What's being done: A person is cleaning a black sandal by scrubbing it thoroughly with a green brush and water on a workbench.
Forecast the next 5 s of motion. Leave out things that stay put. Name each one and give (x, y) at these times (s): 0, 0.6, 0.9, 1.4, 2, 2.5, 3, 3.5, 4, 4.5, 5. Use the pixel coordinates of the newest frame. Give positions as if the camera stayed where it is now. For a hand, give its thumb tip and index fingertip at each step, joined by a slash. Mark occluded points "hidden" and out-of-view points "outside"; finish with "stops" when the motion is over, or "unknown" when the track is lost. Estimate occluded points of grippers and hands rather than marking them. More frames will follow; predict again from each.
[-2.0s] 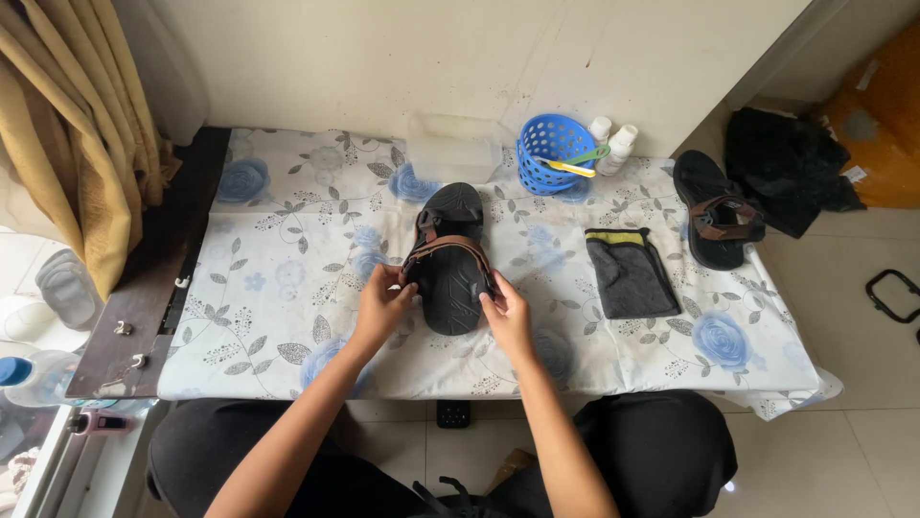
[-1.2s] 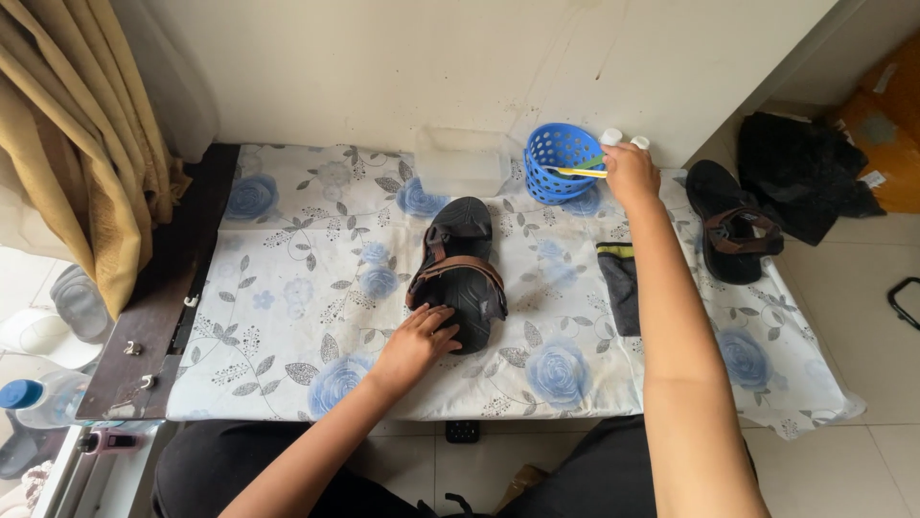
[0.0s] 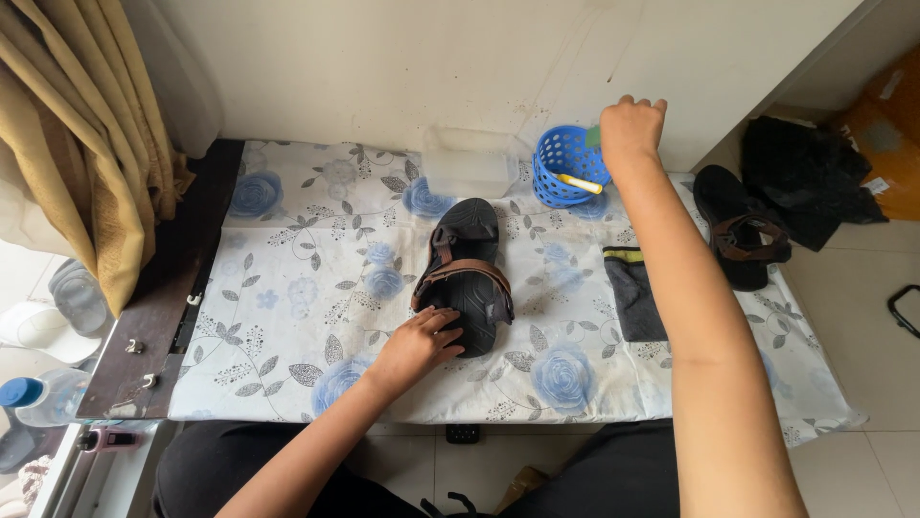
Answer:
green scrub brush: (595, 137) (478, 166) (480, 167) (487, 163) (496, 180) (523, 266) (488, 337) (473, 328) (475, 343) stops
left hand: (460, 349)/(460, 332) (457, 361)/(457, 332) (457, 360)/(456, 331) (459, 360)/(457, 330) (461, 361)/(457, 332) (437, 314)/(434, 298) (424, 300)/(420, 283) (427, 283)/(426, 269) (437, 290)/(428, 276) (430, 287)/(425, 280) (430, 286)/(425, 281)
right hand: (622, 130)/(618, 130) (484, 169)/(485, 167) (491, 167)/(486, 168) (493, 172)/(496, 166) (504, 197)/(504, 180) (540, 286)/(532, 271) (494, 355)/(491, 337) (458, 351)/(479, 330) (433, 267)/(452, 273) (448, 260)/(452, 272) (474, 250)/(487, 263)

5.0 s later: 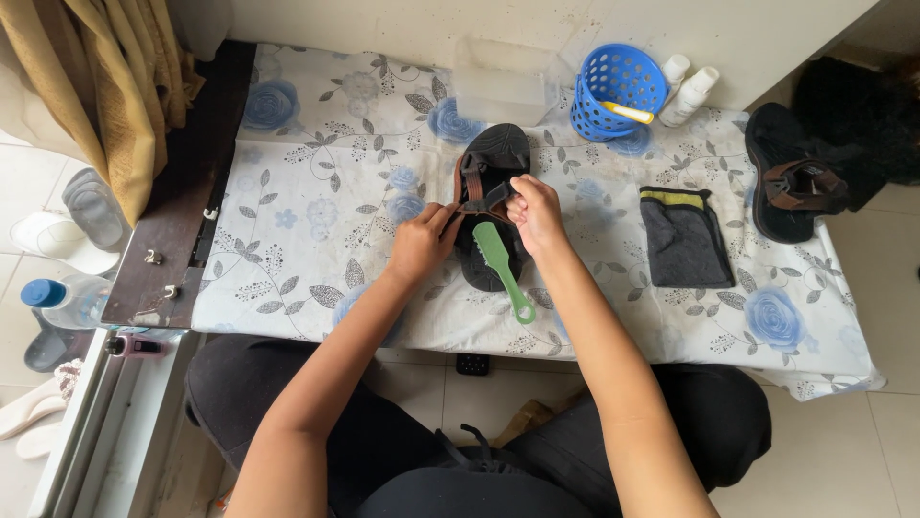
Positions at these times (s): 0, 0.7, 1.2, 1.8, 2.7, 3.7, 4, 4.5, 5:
left hand: (461, 215)/(457, 209) (460, 217)/(456, 210) (464, 221)/(460, 211) (460, 222)/(456, 215) (532, 230)/(540, 213) (530, 228)/(526, 230) (532, 230)/(526, 228) (540, 238)/(535, 224) (523, 240)/(521, 227)
right hand: (509, 179)/(522, 195) (544, 178)/(548, 199) (575, 180)/(578, 196) (655, 203)/(655, 220) (545, 237)/(547, 214) (538, 240)/(546, 227) (540, 236)/(544, 223) (544, 246)/(550, 224) (540, 250)/(543, 226)

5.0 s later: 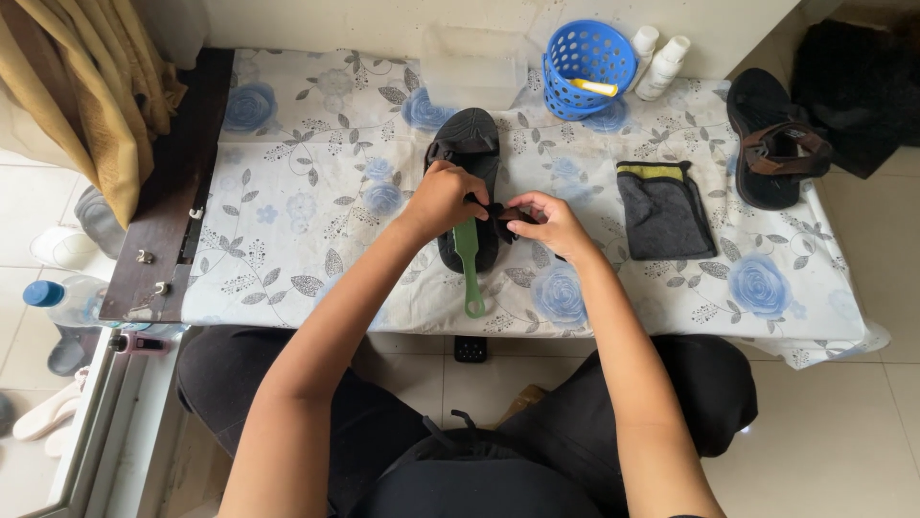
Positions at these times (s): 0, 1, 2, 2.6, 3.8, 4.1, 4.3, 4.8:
left hand: (488, 217)/(484, 204) (504, 213)/(499, 213) (511, 215)/(506, 217) (517, 216)/(521, 213) (519, 213)/(514, 209) (511, 208)/(514, 207) (515, 216)/(519, 215) (507, 216)/(514, 217)
right hand: (506, 226)/(509, 203) (507, 233)/(509, 203) (507, 231)/(511, 204) (509, 227)/(513, 208) (514, 222)/(519, 204) (514, 218)/(518, 204) (515, 218)/(522, 207) (526, 231)/(520, 215)

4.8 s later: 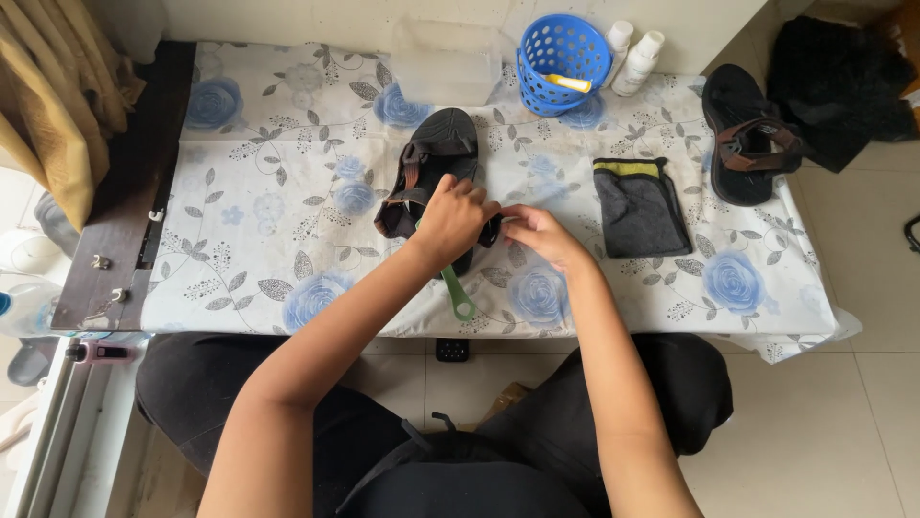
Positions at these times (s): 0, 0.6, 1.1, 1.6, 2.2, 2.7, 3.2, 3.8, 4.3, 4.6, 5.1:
left hand: (480, 214)/(487, 214) (474, 216)/(480, 217) (473, 221)/(475, 225) (491, 242)/(484, 223) (483, 234)/(474, 212) (483, 237)/(476, 217) (483, 238)/(476, 217) (480, 226)/(477, 221) (477, 216)/(472, 222) (444, 208)/(435, 214) (440, 186)/(440, 159)
right hand: (499, 229)/(493, 212) (497, 228)/(494, 215) (501, 223)/(497, 223) (497, 230)/(499, 226) (493, 216)/(495, 217) (491, 222)/(494, 225) (491, 223)/(492, 221) (476, 234)/(479, 207) (476, 234)/(479, 212) (543, 197)/(546, 181) (488, 211)/(486, 179)

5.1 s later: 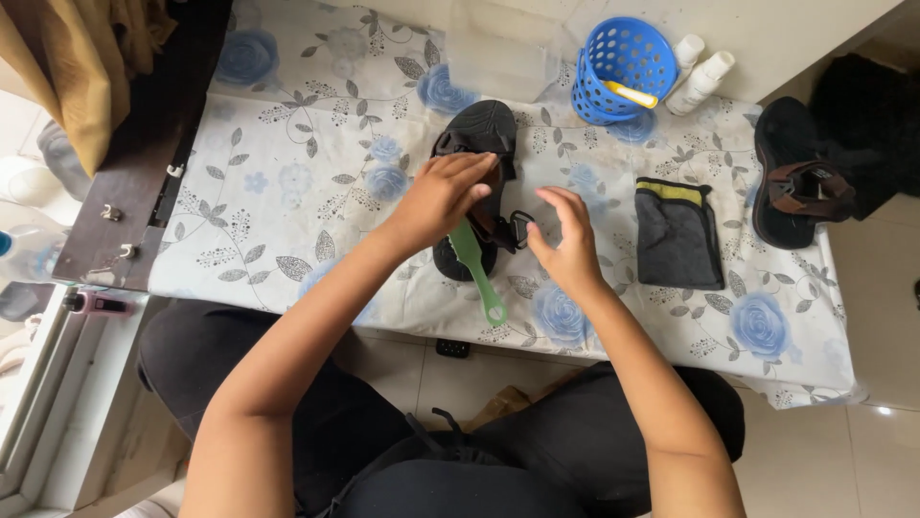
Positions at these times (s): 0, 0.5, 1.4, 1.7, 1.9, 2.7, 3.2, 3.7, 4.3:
left hand: (489, 190)/(493, 160) (456, 201)/(490, 179) (500, 236)/(491, 215) (501, 228)/(502, 215) (498, 226)/(499, 210) (499, 224)/(499, 211) (493, 214)/(482, 208) (503, 228)/(502, 225) (506, 256)/(495, 239)
right hand: (533, 223)/(538, 189) (495, 187)/(509, 165) (575, 274)/(566, 251) (509, 246)/(524, 216) (496, 237)/(511, 202) (528, 220)/(532, 224) (535, 229)/(540, 235) (533, 229)/(541, 236) (522, 244)/(534, 250)

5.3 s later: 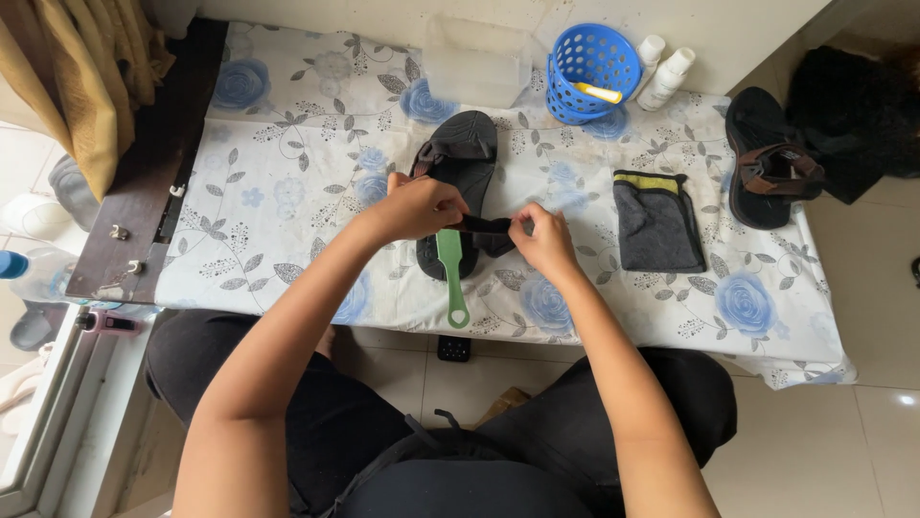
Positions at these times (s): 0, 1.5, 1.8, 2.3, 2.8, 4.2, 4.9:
left hand: (457, 220)/(458, 219) (499, 250)/(504, 223) (496, 247)/(499, 219) (496, 241)/(497, 218) (483, 243)/(492, 223) (490, 253)/(492, 220) (394, 120)/(405, 85)
right hand: (513, 226)/(518, 227) (504, 235)/(511, 224) (506, 233)/(508, 225) (504, 228)/(507, 222) (495, 235)/(498, 228) (490, 232)/(501, 232) (512, 221)/(515, 224)

